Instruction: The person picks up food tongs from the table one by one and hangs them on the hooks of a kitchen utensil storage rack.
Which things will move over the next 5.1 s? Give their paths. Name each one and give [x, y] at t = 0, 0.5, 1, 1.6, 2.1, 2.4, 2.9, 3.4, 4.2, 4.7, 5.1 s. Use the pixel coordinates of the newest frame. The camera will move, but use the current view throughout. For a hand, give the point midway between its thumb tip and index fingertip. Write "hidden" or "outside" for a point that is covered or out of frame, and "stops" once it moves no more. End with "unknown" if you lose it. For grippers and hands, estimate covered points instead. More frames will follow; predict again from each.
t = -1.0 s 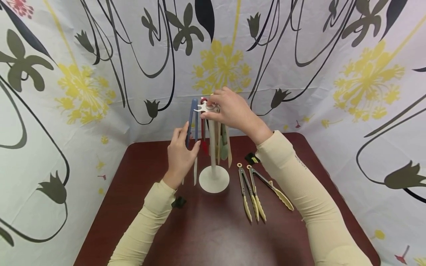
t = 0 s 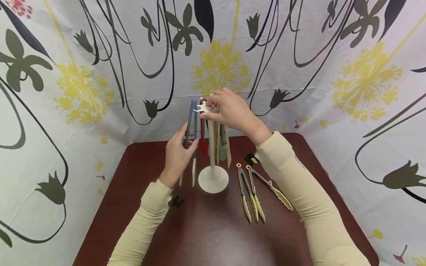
blue tongs with white tips: [191, 134] [191, 138] [193, 136] [192, 136] [193, 141] [193, 141] [193, 141] [193, 141] [196, 143] [201, 146] [204, 147]
left hand: [198, 130] [200, 133] [200, 132] [199, 132] [194, 120] [200, 109] [213, 107] [214, 109] [216, 111] [220, 111] [222, 111]
right hand: [208, 113] [208, 113] [208, 113] [208, 113] [208, 112] [208, 113] [242, 104] [261, 154] [258, 177] stops

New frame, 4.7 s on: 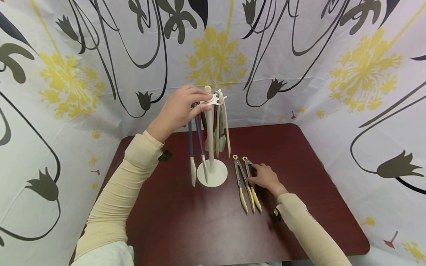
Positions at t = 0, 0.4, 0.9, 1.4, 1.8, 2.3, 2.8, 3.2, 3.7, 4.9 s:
blue tongs with white tips: [196, 140] [199, 141] [202, 142] [204, 142] [205, 142] [206, 143] [206, 143] stops
steel tongs with yellow tips: [254, 183] [253, 183] [253, 184] [253, 183] [253, 180] [253, 163] [253, 155] [254, 155] [252, 141] [237, 133]
right hand: [254, 172] [254, 170] [253, 165] [251, 164] [253, 158] [256, 141] [260, 140] [260, 140] [257, 126] [238, 114]

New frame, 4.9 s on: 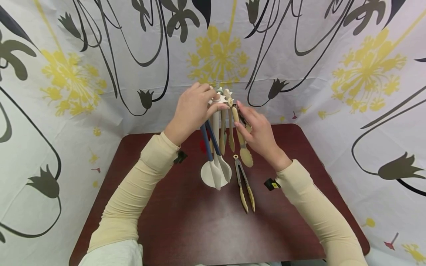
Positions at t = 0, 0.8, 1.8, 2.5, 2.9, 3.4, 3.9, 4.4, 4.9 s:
blue tongs with white tips: [211, 143] [211, 144] [211, 144] [211, 144] [210, 143] [212, 143] [213, 143] [218, 141] [222, 139]
steel tongs with yellow tips: [240, 133] [233, 136] [225, 132] [228, 125] stops
right hand: [240, 113] [236, 115] [234, 114] [249, 115] [255, 133] [247, 160] [243, 165] stops

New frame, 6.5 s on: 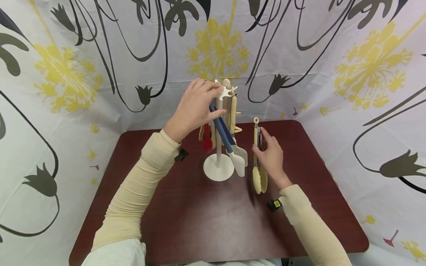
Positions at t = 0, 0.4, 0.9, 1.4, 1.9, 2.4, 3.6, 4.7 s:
steel tongs with yellow tips: [258, 156] [259, 139] [247, 133] [242, 134] [240, 134] [240, 133] [237, 132] [236, 131]
left hand: [229, 101] [227, 99] [227, 99] [227, 99] [226, 98] [226, 98] [226, 99] [227, 116]
right hand: [262, 136] [262, 120] [248, 114] [243, 117] [241, 119] [242, 118] [239, 118] [235, 127]

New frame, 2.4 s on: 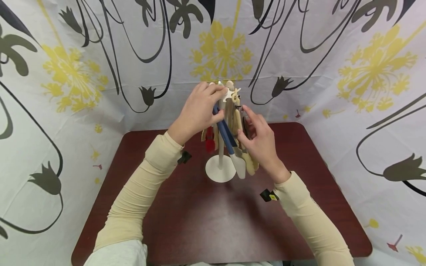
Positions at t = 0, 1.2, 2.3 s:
left hand: [229, 100] [230, 100] [230, 117]
right hand: [245, 119] [242, 120] [239, 129]

